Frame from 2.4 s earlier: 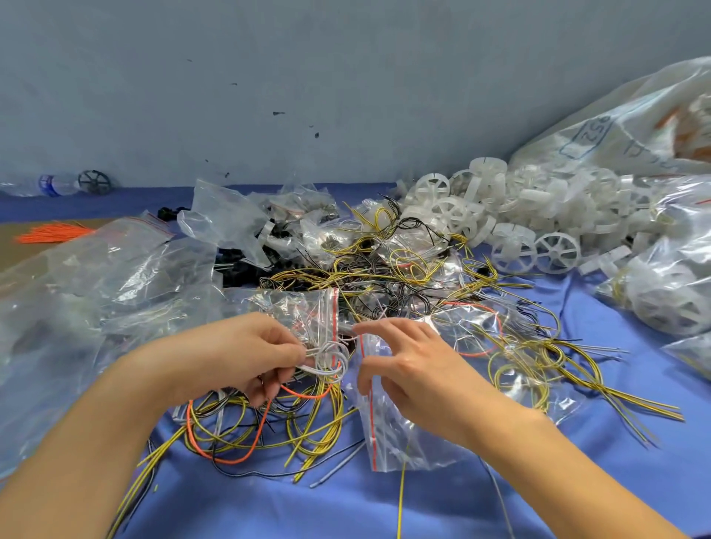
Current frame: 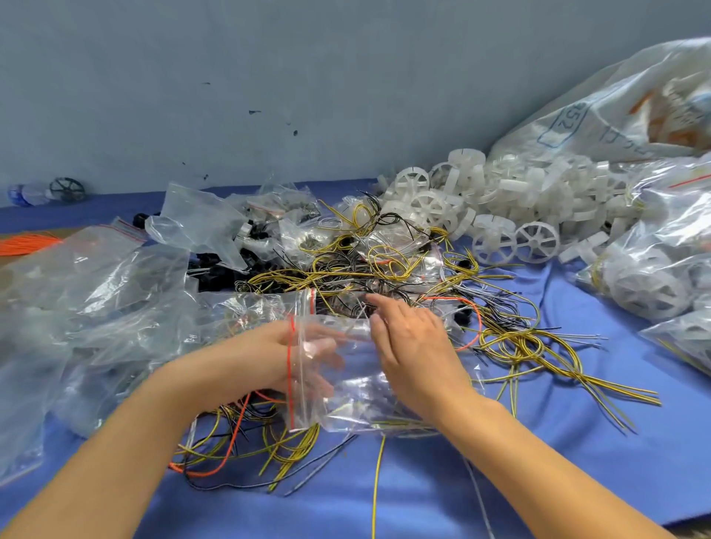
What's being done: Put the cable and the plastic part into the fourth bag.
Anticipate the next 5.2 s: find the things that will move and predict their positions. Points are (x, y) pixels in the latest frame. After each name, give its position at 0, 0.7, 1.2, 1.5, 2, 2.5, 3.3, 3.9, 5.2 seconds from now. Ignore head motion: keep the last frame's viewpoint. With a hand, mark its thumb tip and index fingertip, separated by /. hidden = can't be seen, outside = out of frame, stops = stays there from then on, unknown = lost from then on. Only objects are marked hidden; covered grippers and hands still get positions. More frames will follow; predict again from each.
clear zip bag with red seal: (383, 376) (393, 386) (390, 390) (388, 394) (408, 389) (401, 415) (401, 415) (399, 426) (418, 399)
coiled black cable: (389, 295) (389, 295) (368, 304) (362, 305) (405, 263) (348, 255) (344, 240) (230, 351) hidden
left hand: (329, 370)/(350, 346) (315, 305)/(323, 324) (309, 293)/(326, 297) (308, 293)/(325, 297) (298, 278)/(316, 279) (390, 271)/(355, 186) (350, 273)/(325, 283) (234, 357)/(215, 386) unknown
right hand: (374, 319)/(364, 299) (407, 336)/(406, 336) (377, 300)/(396, 324) (375, 306)/(387, 327) (426, 238)/(417, 236) (356, 228)/(356, 209) (397, 215)/(389, 202) (330, 363)/(301, 382) (327, 354)/(307, 366)

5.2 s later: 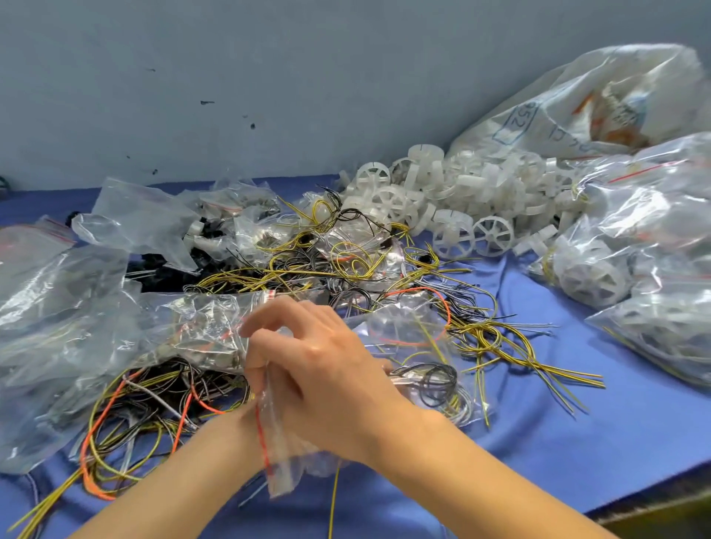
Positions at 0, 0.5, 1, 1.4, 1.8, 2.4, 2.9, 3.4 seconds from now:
clear zip bag with red seal: (372, 400) (363, 396) (343, 385) (365, 380) (369, 392) stops
small zip bag of metal parts: (217, 328) (217, 328) (217, 328) (217, 328) (217, 328) (217, 328) (186, 338) (176, 340)
right hand: (276, 359)/(255, 373) (294, 342)/(252, 335) (321, 335)/(301, 310) (343, 343)/(324, 317) (368, 296)/(347, 279) (438, 231)/(420, 219) (391, 284)/(382, 272) (351, 300)/(340, 284)

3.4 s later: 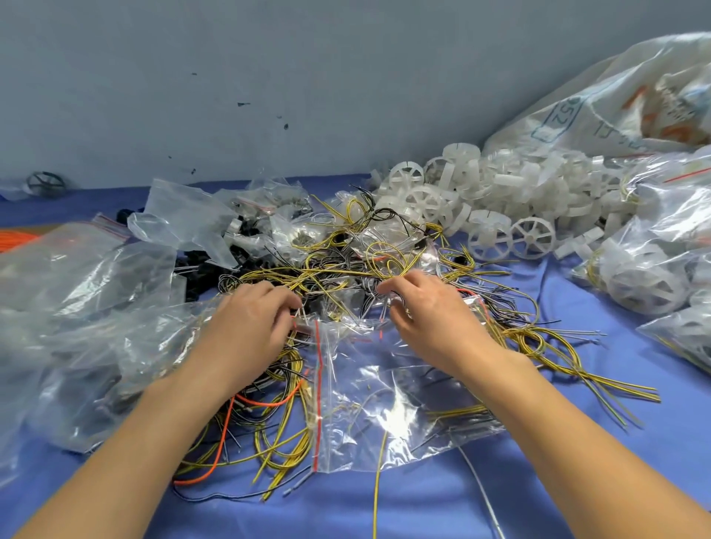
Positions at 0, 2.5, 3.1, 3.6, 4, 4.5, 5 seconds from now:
clear zip bag with red seal: (400, 391) (385, 408) (390, 376) (400, 393) (394, 399) (398, 406) (395, 392)
white plastic spoked wheel: (490, 237) (490, 237) (490, 237) (490, 237) (490, 237) (486, 235) (381, 207)
left hand: (288, 308)/(300, 301) (411, 391)/(428, 387) (291, 276)/(308, 282) (382, 384)/(386, 358) (383, 355)/(389, 361) (381, 348)/(387, 361) (314, 282)/(331, 275)
right hand: (389, 300)/(376, 284) (400, 272)/(376, 268) (430, 288)/(425, 279) (423, 294)/(420, 294) (482, 258)/(480, 245) (480, 242)/(475, 230) (383, 199)/(377, 126)

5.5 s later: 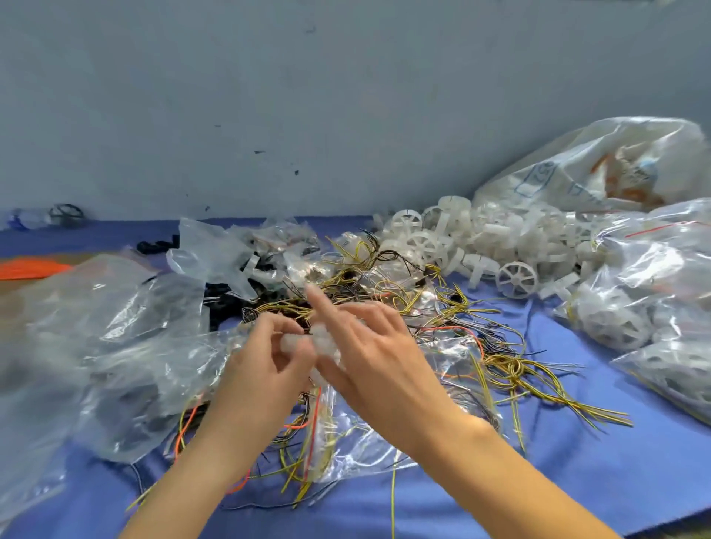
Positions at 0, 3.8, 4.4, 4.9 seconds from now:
clear zip bag with red seal: (389, 422) (374, 402) (375, 398) (392, 404)
white plastic spoked wheel: (320, 347) (432, 371) stops
white plastic spoked wheel: (517, 280) (505, 277) (462, 240) (359, 303)
left hand: (310, 339)/(305, 334) (298, 330)/(307, 319) (296, 339)/(309, 329) (320, 315)/(335, 308)
right hand: (319, 353)/(315, 286) (511, 288)/(507, 276) (476, 236)/(463, 227) (372, 298)/(364, 273)

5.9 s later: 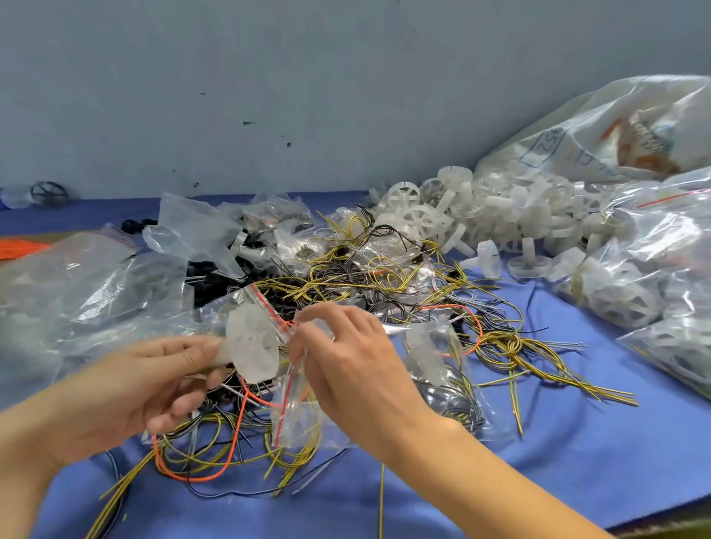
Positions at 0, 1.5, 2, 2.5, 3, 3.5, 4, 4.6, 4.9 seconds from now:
clear zip bag with red seal: (383, 395) (377, 383) (379, 385) (369, 386) (375, 375) (393, 371) (390, 372) stops
white plastic spoked wheel: (251, 342) hidden hidden hidden (383, 349) (388, 352) (392, 353) stops
right hand: (312, 352)/(296, 352) (293, 374)/(282, 367) (293, 395)/(279, 369) (345, 331)/(318, 305) (410, 355)/(397, 321) (428, 322)/(417, 312) (421, 330)/(405, 322) (426, 314)/(423, 325) (429, 311)/(422, 322)

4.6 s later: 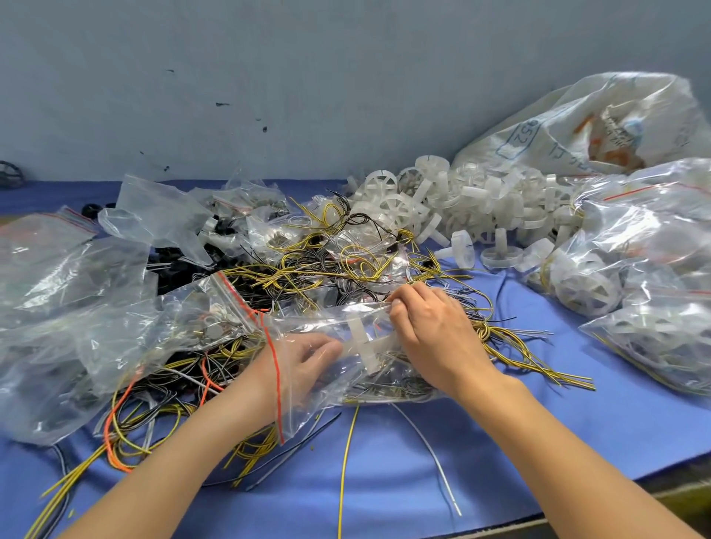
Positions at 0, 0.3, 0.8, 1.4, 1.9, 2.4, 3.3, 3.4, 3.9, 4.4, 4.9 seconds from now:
clear zip bag with red seal: (355, 361) (355, 358) (348, 362) (355, 367) (356, 365) (348, 367) (357, 371) (345, 375) stops
small zip bag of metal parts: (202, 317) (202, 317) (202, 317) (202, 317) (202, 317) (202, 317) (202, 317) (195, 316) (187, 317) (197, 292) (223, 253)
left hand: (337, 343)/(349, 350) (335, 348)/(344, 342) (328, 347)/(332, 347) (314, 351)/(310, 380) (310, 374)/(312, 393) (213, 289)/(233, 348) (169, 297)/(160, 283) (186, 309)/(161, 298) (202, 272)/(198, 279) (180, 220)/(200, 230) (238, 259)/(259, 268)
right hand: (395, 302)/(393, 313) (398, 299)/(392, 310) (330, 344)/(318, 322) (318, 353)/(313, 343) (342, 338)/(326, 318) (437, 249)/(416, 232) (349, 333)/(330, 325) (344, 324)/(320, 309) (280, 298)/(259, 279) (283, 238)/(256, 244) (316, 191)/(280, 191)

